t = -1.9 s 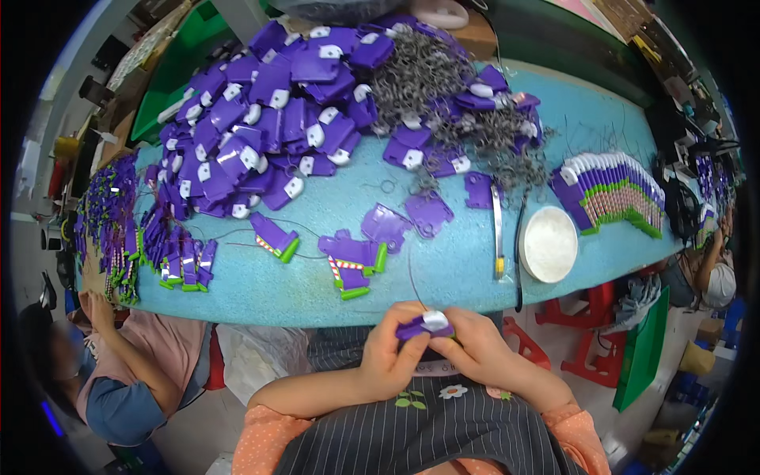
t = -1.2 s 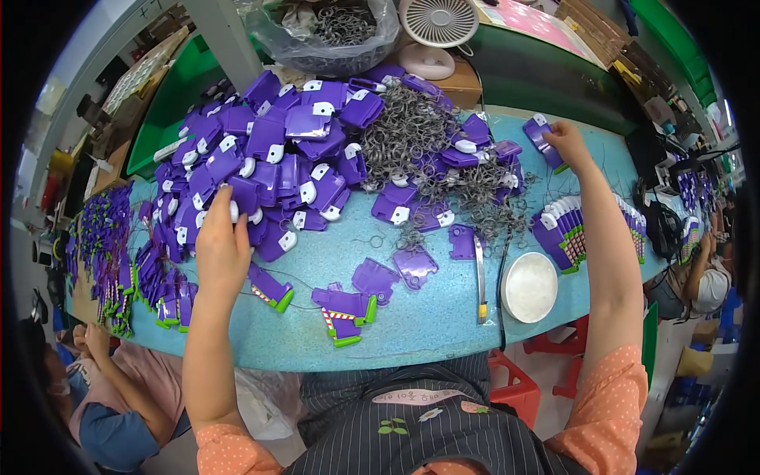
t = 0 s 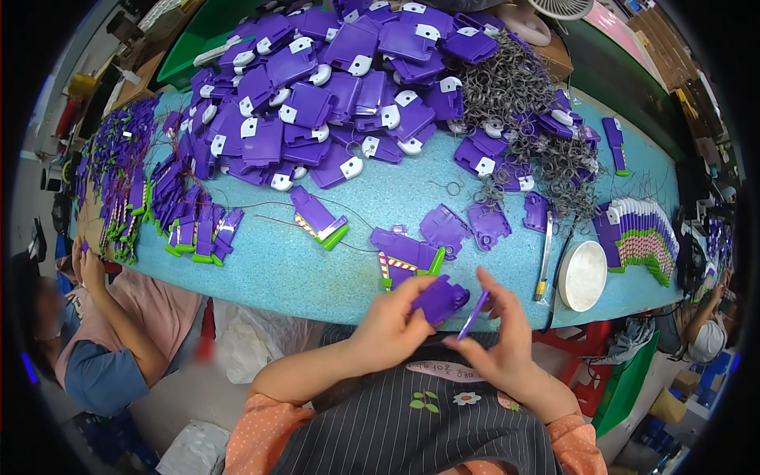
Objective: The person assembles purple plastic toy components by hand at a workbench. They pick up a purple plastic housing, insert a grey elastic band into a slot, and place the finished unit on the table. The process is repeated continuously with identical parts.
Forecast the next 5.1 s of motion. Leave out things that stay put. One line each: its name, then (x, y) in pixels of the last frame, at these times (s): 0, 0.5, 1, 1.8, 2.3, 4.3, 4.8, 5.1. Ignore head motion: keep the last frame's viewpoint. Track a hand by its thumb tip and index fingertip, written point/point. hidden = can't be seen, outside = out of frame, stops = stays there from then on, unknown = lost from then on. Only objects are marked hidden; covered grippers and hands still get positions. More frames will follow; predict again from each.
purple housing base: (438, 300) (376, 287) (418, 294) (422, 310) (430, 316) (443, 326) (403, 288) (426, 300)
purple cover with white corner: (474, 315) (461, 293) (474, 283) stops
green-tipped striped wing with wires: (407, 251) (419, 248) (424, 336) (431, 355) (438, 347) (453, 353) (422, 339) (437, 351)
grey metal torsion spring: (452, 188) (452, 188) (452, 188) (452, 188) (452, 188) (452, 188) (456, 185) (542, 223)
left hand: (426, 310)/(437, 280) (370, 283)/(383, 270) (416, 294)/(433, 276) (421, 326)/(433, 297) (429, 337)/(434, 308) (439, 342)/(438, 316) (402, 304)/(409, 276) (425, 320)/(435, 291)
right hand: (453, 344)/(484, 283) (456, 289)/(449, 259) (465, 346)/(452, 327) (465, 315)/(470, 301) (464, 312)/(469, 299) (464, 334)/(459, 314) (465, 200)/(460, 183) (542, 230)/(547, 229)

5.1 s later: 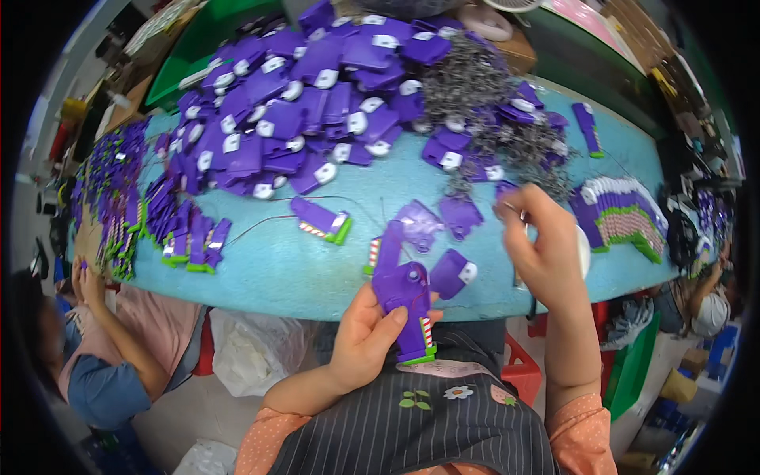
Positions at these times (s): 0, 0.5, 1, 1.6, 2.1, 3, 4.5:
purple housing base: (403, 291) (453, 323) (472, 309) (475, 354) (425, 335) (448, 340) (454, 322)
purple cover with white corner: (451, 273) (451, 273) (451, 273) (451, 273) (486, 298) (458, 341) (457, 313)
green-tipped striped wing with wires: (414, 337) (434, 363) (454, 354) (450, 382) (420, 381) (438, 381) hidden
grey metal torsion spring: (508, 207) (564, 260) (511, 308) (499, 348) (438, 321) hidden hidden
left hand: (403, 310)/(411, 282) (452, 342)/(465, 314) (472, 331)/(486, 297) (465, 370)/(481, 351) (427, 363)/(435, 326) (449, 357)/(452, 338) (447, 325)/(441, 299)
right hand: (510, 214)/(514, 212) (569, 267)/(576, 268) (520, 315)/(519, 309) (507, 345)/(515, 333) (486, 305)/(492, 292) (468, 336)/(472, 317) (463, 327)/(464, 315)

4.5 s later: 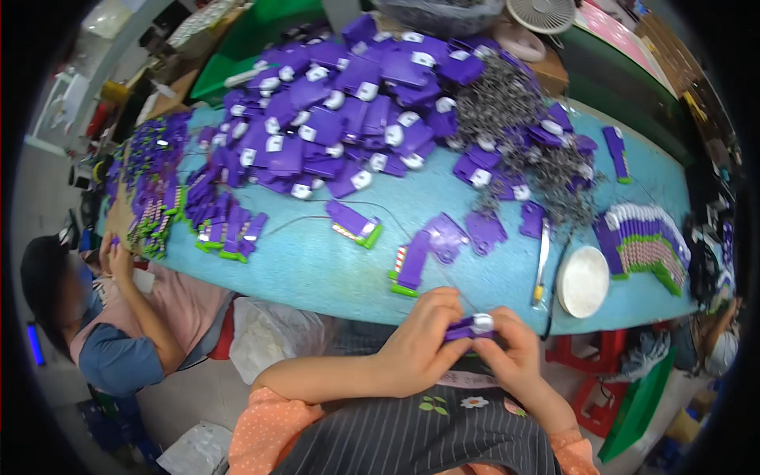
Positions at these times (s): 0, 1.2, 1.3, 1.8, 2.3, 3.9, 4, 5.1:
purple housing base: (468, 332) (603, 135) stops
purple cover with white corner: (471, 324) (603, 132) stops
purple housing base: hidden (338, 156) (433, 250) (450, 315) (375, 249) (437, 315) (438, 316) (422, 309)
purple cover with white corner: hidden hidden hidden (458, 318) (481, 280) stops
green-tipped striped wing with wires: (354, 223) (354, 223) (354, 223) (354, 223) (386, 270) (433, 352) (435, 352) (430, 347)
green-tipped striped wing with wires: (411, 264) (411, 264) (411, 264) (411, 264) (411, 253) (382, 263) stops
left hand: (460, 334)/(457, 308) (347, 177)/(343, 153) (417, 269)/(426, 244) (433, 334)/(451, 296) (363, 239)/(371, 247) (437, 332)/(449, 309) (437, 332)/(450, 310) (424, 326)/(431, 294)
right hand: (475, 338)/(478, 326) (511, 296)/(536, 247) (461, 320)/(497, 254) (439, 344)/(467, 288) (410, 311)/(411, 271) (469, 315)/(474, 303) (470, 314)/(475, 303) (446, 321)/(445, 294)

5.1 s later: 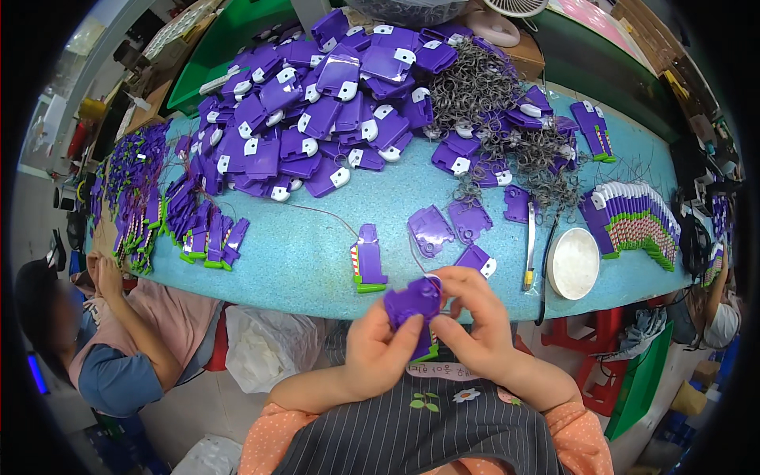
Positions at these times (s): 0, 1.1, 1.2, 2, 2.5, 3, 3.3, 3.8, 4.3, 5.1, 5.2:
purple housing base: (412, 303) (333, 296) (338, 295) (446, 307) (463, 302) (474, 311) (484, 311) (483, 335) (430, 333) (448, 337) (453, 337)
purple cover with white corner: (476, 262) (476, 262) (476, 262) (476, 262) (476, 262) (476, 262) (476, 262) (476, 262) (481, 271) (454, 334) (459, 334)
green-tipped striped wing with wires: (423, 341) (353, 336) (356, 335) (458, 334) (477, 334) (474, 353) (479, 351) (466, 366) (431, 380) (438, 380) (442, 378)
grey metal torsion spring: hidden hidden hidden (474, 293) (575, 294) (584, 288) (506, 310) (504, 331) (442, 320) hidden hidden
left hand: (415, 320)/(421, 287) (334, 313)/(338, 281) (340, 312)/(345, 282) (443, 320)/(453, 294) (462, 316)/(473, 291) (471, 332)/(487, 302) (479, 333)/(494, 302) (467, 354)/(487, 335) (429, 357)/(437, 323) (450, 358)/(454, 332) (452, 355)/(457, 332)
right hand: (437, 313)/(434, 285) (356, 179)/(347, 163) (353, 179)/(343, 166) (468, 296)/(468, 288) (572, 301)/(577, 297) (592, 300)/(594, 300) (519, 316)/(515, 315) (514, 334)/(523, 320) (479, 279)/(495, 266) (464, 335)/(462, 307) (471, 327)/(477, 299)

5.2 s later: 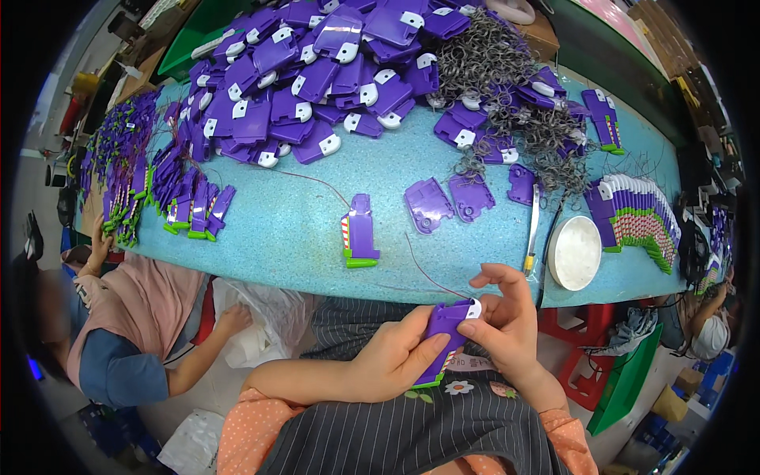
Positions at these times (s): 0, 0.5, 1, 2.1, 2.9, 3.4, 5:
purple housing base: (446, 322) (445, 327) (423, 280) (605, 96) (596, 101) stops
purple cover with white corner: (454, 319) (451, 320) (427, 276) (605, 93) (596, 99) stops
green-tipped striped wing with wires: (433, 366) (438, 350) (449, 311) (609, 135) stops
purple housing base: hidden hidden hidden (383, 80) (438, 282) (422, 293) (383, 239)
purple cover with white corner: hidden hidden hidden hidden (445, 285) (432, 294) (465, 248)
green-tipped striped wing with wires: (360, 232) (360, 232) (360, 232) (360, 232) (360, 232) (360, 232) (411, 286)
left hand: (445, 341)/(451, 316) (441, 343)/(448, 321) (427, 291)/(430, 276) (390, 114)/(394, 97) (421, 312)/(433, 271) (405, 319)/(425, 268) (367, 243)/(394, 230)
right hand: (467, 313)/(474, 283) (458, 331)/(472, 321) (457, 334)/(461, 322) (610, 97)/(616, 99) (435, 314)/(453, 244) (419, 316)/(436, 258) (440, 313)/(422, 298)

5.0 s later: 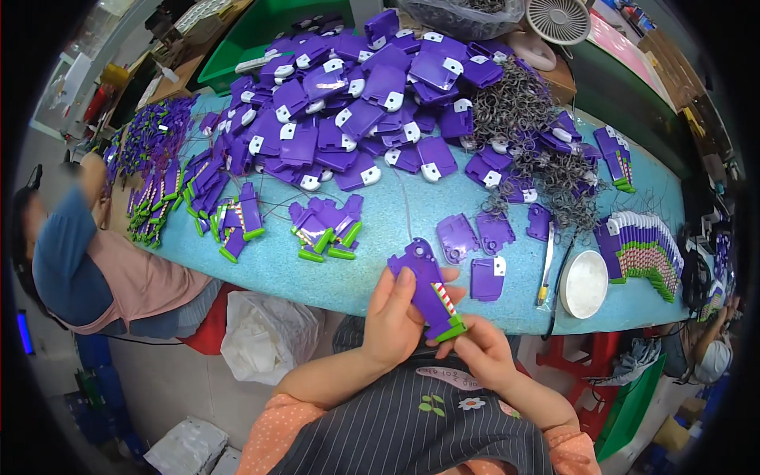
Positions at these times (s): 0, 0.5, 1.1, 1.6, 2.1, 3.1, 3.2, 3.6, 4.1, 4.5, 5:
purple housing base: (416, 266) (441, 305) (452, 312) (454, 308) (459, 318) (455, 321) (456, 322) (463, 337) (446, 305) (454, 312) (456, 326)
green-tipped striped wing with wires: (438, 310) (432, 343) (449, 359) (450, 350) (448, 354) (445, 361) (446, 360) (447, 350) (448, 337) (454, 340) (434, 362)
left hand: (402, 269)/(425, 259) (440, 314)/(446, 300) (452, 332)/(465, 309) (456, 325)/(466, 308) (458, 335)/(465, 310) (454, 334)/(468, 318) (455, 338)/(466, 320) (460, 345)/(470, 321) (444, 321)/(447, 293) (453, 327)/(454, 302) (449, 339)/(462, 322)
right hand: (462, 336)/(446, 322) (489, 281)/(489, 263) (483, 310)/(491, 297) (480, 307)/(491, 295) (485, 314)/(495, 306) (484, 312)/(495, 317) (485, 314)/(496, 318) (482, 318)/(486, 323) (468, 321)/(472, 286) (475, 319)/(471, 299) (520, 248)/(515, 241)

